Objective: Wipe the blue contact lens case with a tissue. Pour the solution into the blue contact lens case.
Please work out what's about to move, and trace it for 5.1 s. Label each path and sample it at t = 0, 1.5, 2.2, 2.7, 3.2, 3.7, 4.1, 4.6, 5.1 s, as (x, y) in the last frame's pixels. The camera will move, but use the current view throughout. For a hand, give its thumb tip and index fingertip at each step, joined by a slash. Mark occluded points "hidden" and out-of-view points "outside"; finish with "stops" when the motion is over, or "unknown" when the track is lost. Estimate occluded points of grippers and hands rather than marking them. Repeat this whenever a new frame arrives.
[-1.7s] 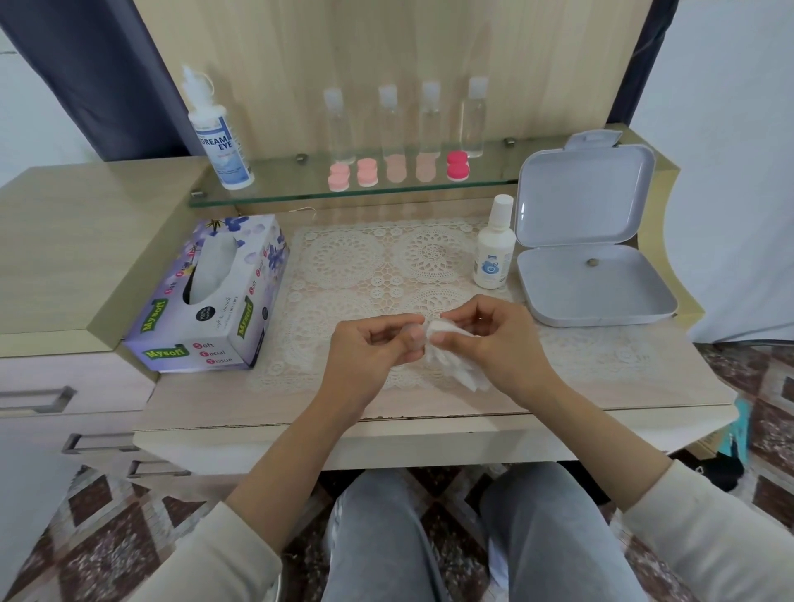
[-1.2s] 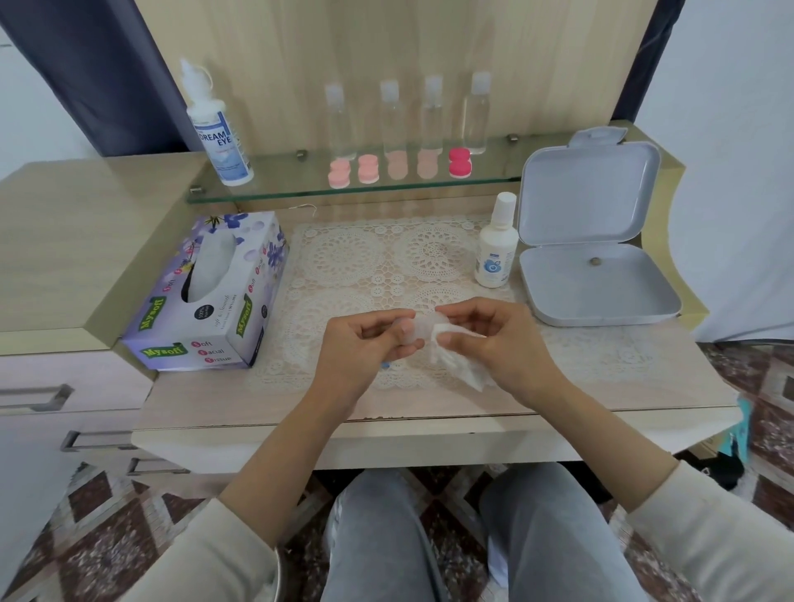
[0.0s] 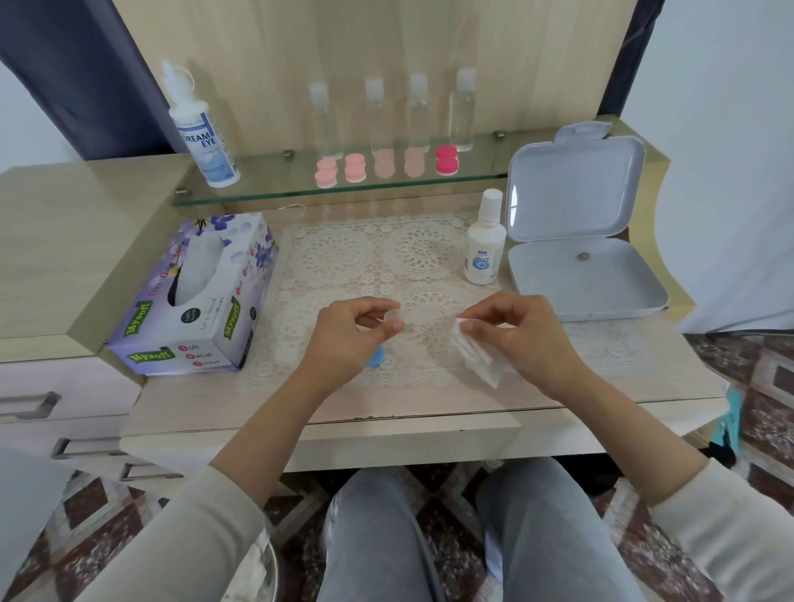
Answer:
crumpled white tissue: (478, 354) (214, 538) (229, 566) (240, 565) (240, 565) (240, 565) hidden hidden hidden
clear contact lens case base: (396, 321) hidden hidden hidden (418, 337) stops
left hand: (402, 319)/(403, 305) outside outside outside (89, 563)/(104, 538) (273, 379)/(285, 368) (336, 343)/(335, 318) stops
right hand: (458, 324)/(458, 321) (121, 569)/(97, 591) outside/(158, 580) (160, 577)/(170, 550) (142, 552)/(136, 518) (365, 382)/(359, 349) (491, 290)/(500, 272) (469, 253)/(492, 226) (464, 256)/(483, 231)

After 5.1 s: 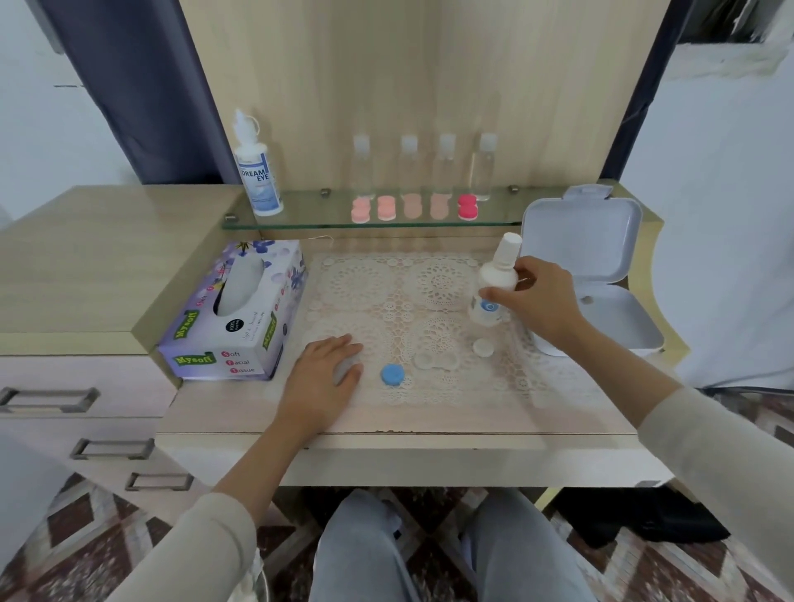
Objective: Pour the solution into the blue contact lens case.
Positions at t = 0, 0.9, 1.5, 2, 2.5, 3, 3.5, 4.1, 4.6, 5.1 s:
small white solution bottle: (494, 293) (484, 356) (481, 355) (482, 357) (492, 331) (487, 332) (476, 343) (466, 335) (466, 335) (482, 337)
white bottle cap: (507, 249) (506, 316) (506, 314) (429, 296) (352, 349) stops
left hand: (358, 359)/(360, 338) (505, 309)/(542, 298) (498, 317)/(515, 303) (445, 300)/(430, 292) (370, 346)/(361, 319) (428, 369)/(423, 341) (426, 369)/(424, 347) stops
right hand: (483, 290)/(500, 269) (477, 366)/(489, 329) (474, 367)/(488, 329) (474, 371)/(491, 330) (481, 357)/(492, 309) (486, 354)/(480, 311) (485, 347)/(459, 311) (476, 332)/(444, 303) (476, 330)/(443, 305) (489, 341)/(462, 305)

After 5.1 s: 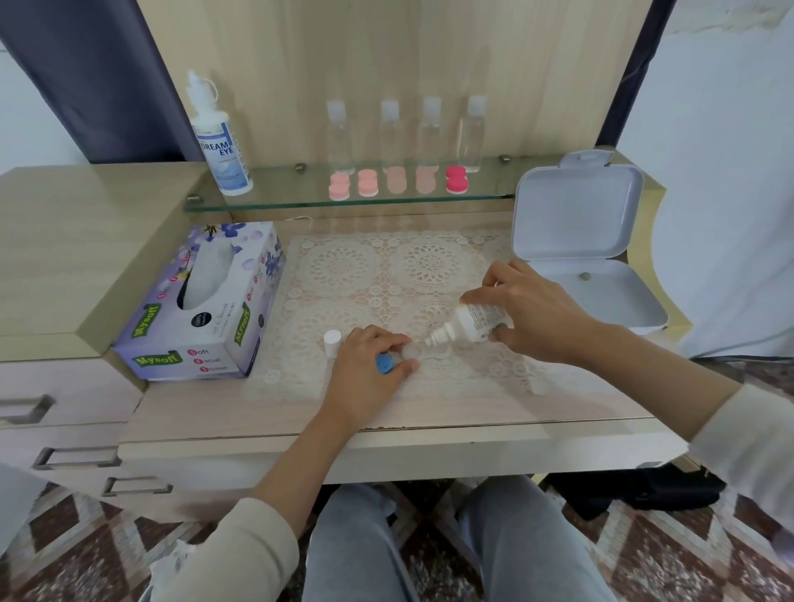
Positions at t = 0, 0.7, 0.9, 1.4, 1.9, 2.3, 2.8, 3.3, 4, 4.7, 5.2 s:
small white solution bottle: (475, 320) (486, 317) (485, 318) (488, 319) (504, 312) (491, 329) (482, 344) stops
white bottle cap: (333, 343) (333, 343) (333, 343) (333, 343) (333, 343) (333, 343) (406, 300) (492, 265) (503, 292) (500, 297) (498, 297)
left hand: (417, 359)/(412, 337) (417, 359)/(413, 339) (417, 359)/(413, 339) (417, 360)/(413, 339) (420, 357)/(412, 326) (352, 329)/(350, 308) (418, 302)/(410, 284) (494, 274)/(500, 244) (516, 297)/(509, 273) (513, 312)/(531, 286) (496, 306)/(522, 278)
right hand: (484, 326)/(453, 288) (496, 317)/(460, 284) (495, 317)/(461, 286) (495, 319)/(464, 285) (495, 334)/(496, 292) (479, 339)/(497, 296) (473, 357)/(494, 309) (472, 356)/(491, 311) (472, 354)/(494, 316) (473, 354)/(495, 318) (470, 356)/(494, 309)

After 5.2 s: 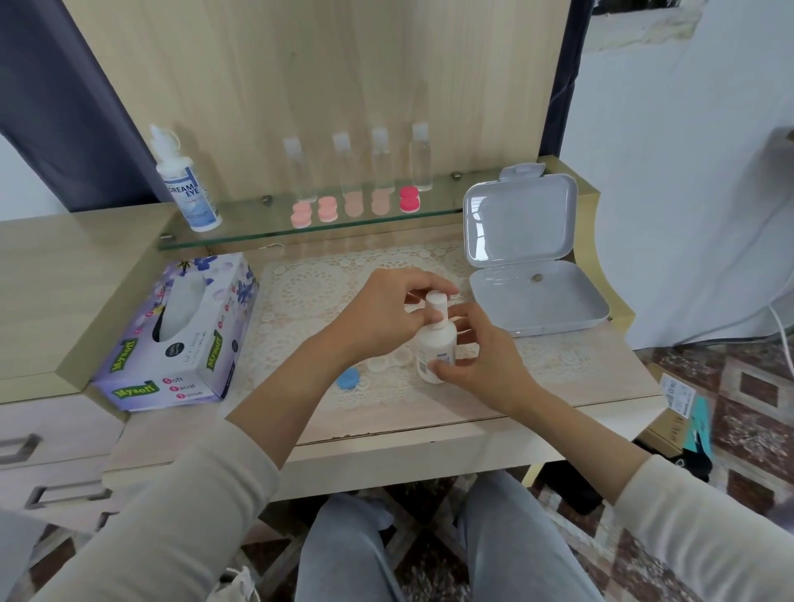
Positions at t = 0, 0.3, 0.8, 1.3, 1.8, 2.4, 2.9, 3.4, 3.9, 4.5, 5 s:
blue lens case cap: (347, 379) (347, 379) (347, 379) (347, 379) (347, 379) (347, 379) (346, 374) (370, 358) stops
small white solution bottle: (435, 348) (431, 348) (323, 233) (243, 183) (235, 192) stops
white bottle cap: (435, 305) (435, 302) (317, 179) (228, 135) (217, 148) stops
left hand: (440, 313)/(461, 286) (437, 309)/(445, 274) (219, 314)/(217, 294) (207, 322)/(212, 301) (209, 321)/(212, 299) (269, 302)/(275, 300) (355, 379)/(361, 356) (383, 358)/(380, 339) (385, 363)/(389, 340) (378, 369)/(386, 340) (392, 365)/(374, 348)
right hand: (424, 362)/(441, 317) (418, 359)/(438, 315) (312, 244)/(329, 204) (232, 186)/(251, 160) (226, 199)/(244, 167) (331, 268)/(344, 257) (393, 362)/(387, 327) (399, 360)/(395, 342) (398, 360)/(393, 345) stops

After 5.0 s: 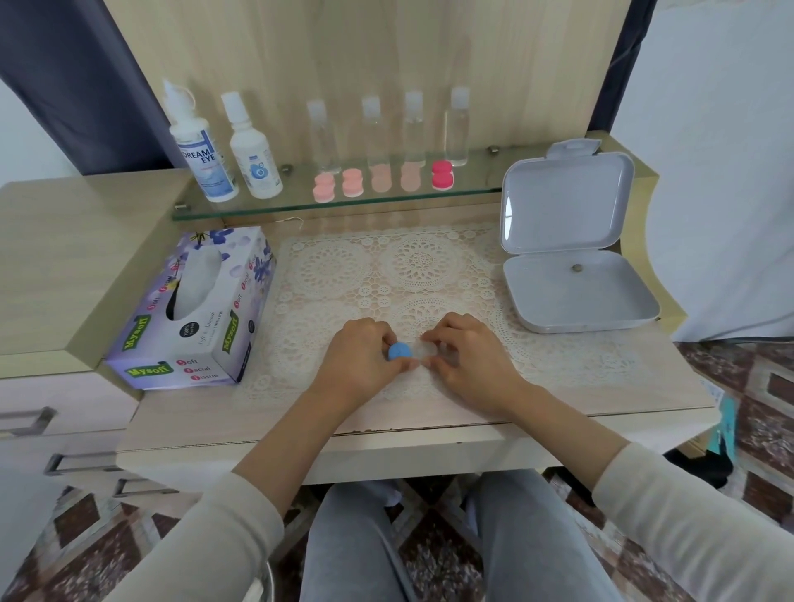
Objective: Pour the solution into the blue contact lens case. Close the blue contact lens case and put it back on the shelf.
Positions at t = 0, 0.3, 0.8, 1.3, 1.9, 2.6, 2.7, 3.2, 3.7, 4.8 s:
white lens case cap: hidden hidden hidden (459, 325) (422, 352) (424, 352) (424, 353) (425, 352) (423, 353) (426, 359)
left hand: (417, 356)/(398, 336) (412, 356)/(401, 343) (411, 368)/(397, 335) (401, 363)/(399, 335) (401, 365)/(400, 341) (402, 367)/(400, 342) (402, 367)/(400, 343) (404, 368)/(400, 345) (404, 367)/(399, 346) (397, 363)/(397, 331)
right hand: (422, 353)/(419, 340) (420, 356)/(417, 341) (458, 339)/(436, 318) (458, 326)/(446, 315) (430, 350)/(406, 343) (419, 360)/(411, 338) (431, 351)/(405, 337) (427, 351)/(420, 343) (435, 343)/(408, 341) (429, 365)/(415, 352)

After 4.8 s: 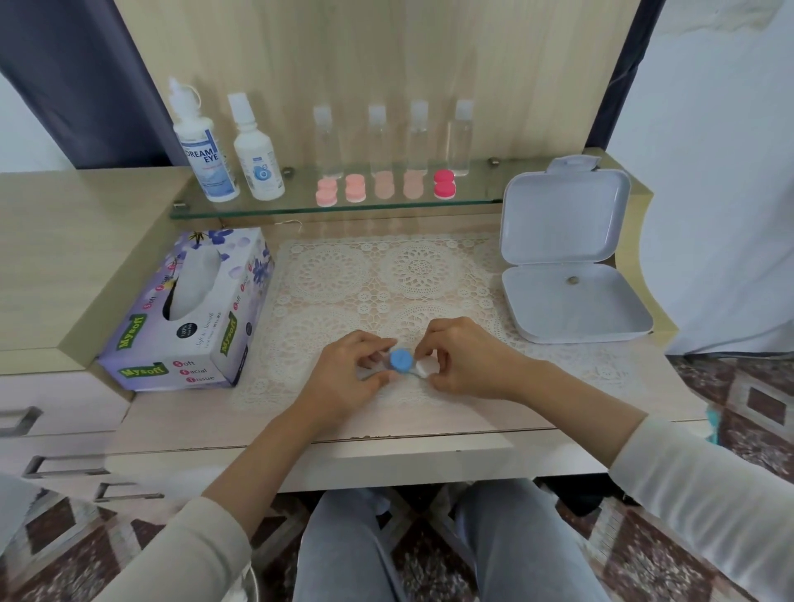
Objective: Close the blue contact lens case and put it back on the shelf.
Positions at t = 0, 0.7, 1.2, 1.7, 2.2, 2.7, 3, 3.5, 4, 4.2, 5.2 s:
clear contact lens case base: (413, 366) (482, 168) (475, 184) stops
blue lens case cap: (401, 360) (477, 160) (471, 176) stops
white lens case cap: (426, 366) (483, 171) (480, 177) (477, 183) (475, 189) stops
flat white tissue: hidden hidden hidden hidden (191, 279) (191, 279) (196, 277) (196, 278) (207, 222) (274, 263) (368, 354)
left hand: (396, 369)/(397, 337) (383, 313)/(375, 285) (383, 313)/(375, 284) (377, 318)/(378, 299) (310, 311)/(317, 300) (181, 268)/(183, 260) (203, 265)/(190, 247) (189, 257)/(193, 263) (192, 174)/(194, 175) (261, 217)/(257, 224) (360, 336)/(355, 329)
right hand: (428, 372)/(414, 359) (480, 169)/(490, 166) (462, 189)/(484, 173) (459, 178)/(474, 167) (380, 336)/(378, 312) (337, 355)/(341, 344) (336, 356)/(340, 342) (336, 355)/(337, 339) (344, 327)/(342, 310) (350, 286)/(358, 245) (385, 333)/(392, 332)

